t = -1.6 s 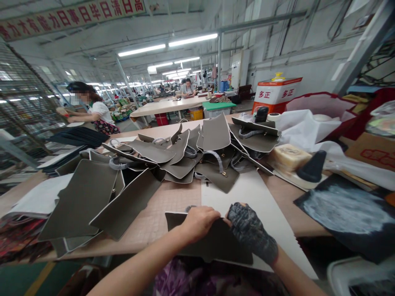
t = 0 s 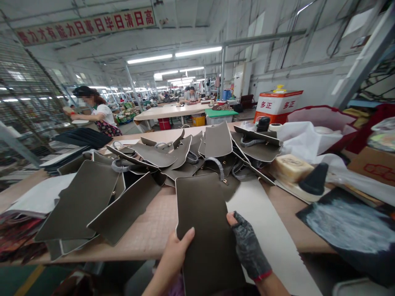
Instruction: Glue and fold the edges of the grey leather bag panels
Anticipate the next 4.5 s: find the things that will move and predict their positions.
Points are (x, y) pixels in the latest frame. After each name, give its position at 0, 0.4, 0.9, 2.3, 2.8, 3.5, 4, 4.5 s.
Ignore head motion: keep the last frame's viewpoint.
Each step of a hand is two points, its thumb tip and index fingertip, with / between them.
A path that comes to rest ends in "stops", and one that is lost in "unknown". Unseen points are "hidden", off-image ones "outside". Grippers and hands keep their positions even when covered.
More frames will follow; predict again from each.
grey leather bag panel: (207, 238) (212, 247) (208, 234) hidden hidden hidden hidden hidden
grey leather bag panel: (217, 140) (217, 140) (217, 140) (215, 136) (215, 163) (204, 229) (204, 228) (199, 235)
left hand: (190, 225)/(190, 218) (199, 238)/(199, 230) (196, 222)/(195, 217) (222, 156)/(222, 147) (203, 184)/(213, 174) (216, 232)/(212, 240) (212, 229)/(208, 238) (205, 236)/(207, 243)
right hand: (229, 213)/(228, 222) (225, 205)/(232, 216) (228, 229)/(231, 241) unknown

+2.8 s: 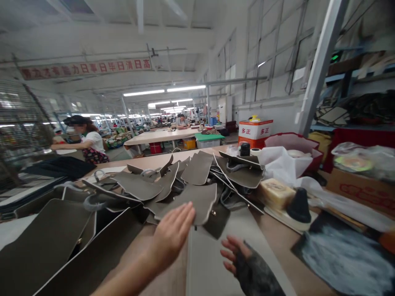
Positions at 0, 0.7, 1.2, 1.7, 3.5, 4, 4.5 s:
grey leather bag panel: (193, 202) (183, 292) (181, 291) outside outside stops
left hand: (184, 225)/(195, 212) (203, 293)/outside (199, 288)/outside outside (166, 290)/(173, 290) (186, 292)/(195, 289) (193, 288)/(197, 293)
right hand: (238, 239)/(230, 241) (206, 290)/outside (202, 293)/outside outside (227, 278)/(225, 282) unknown

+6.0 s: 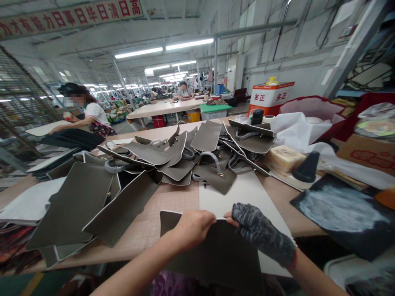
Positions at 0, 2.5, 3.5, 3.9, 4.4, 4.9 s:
grey leather bag panel: (207, 136) hidden (197, 234) (200, 234) (193, 231) (194, 229)

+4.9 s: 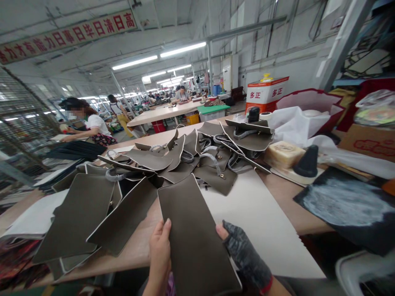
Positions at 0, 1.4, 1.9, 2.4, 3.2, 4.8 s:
grey leather bag panel: (232, 141) (230, 137) (207, 167) (171, 216) (187, 229) hidden
right hand: (218, 223)/(217, 241) (237, 154)/(240, 154) unknown

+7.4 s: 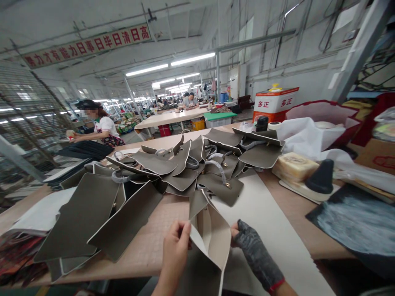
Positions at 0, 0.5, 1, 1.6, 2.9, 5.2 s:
grey leather bag panel: (209, 243) (201, 229) (217, 263) (223, 255) (222, 259) hidden
left hand: (196, 224)/(195, 236) (206, 223)/(206, 234) (191, 224)/(196, 216) (197, 230)/(202, 231) (212, 229)/(219, 232) (233, 235)/(236, 222)
right hand: (225, 229)/(230, 238) (219, 244)/(216, 234) (240, 231)/(231, 228) (242, 223)/(235, 224) (247, 219)/(242, 218) unknown

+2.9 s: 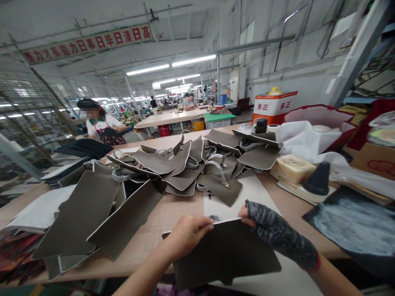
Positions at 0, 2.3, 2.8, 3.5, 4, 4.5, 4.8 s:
grey leather bag panel: (259, 157) (259, 157) (248, 154) (204, 250) (207, 252) (215, 260) (220, 259)
left hand: (212, 228)/(218, 231) (233, 233)/(235, 221) unknown

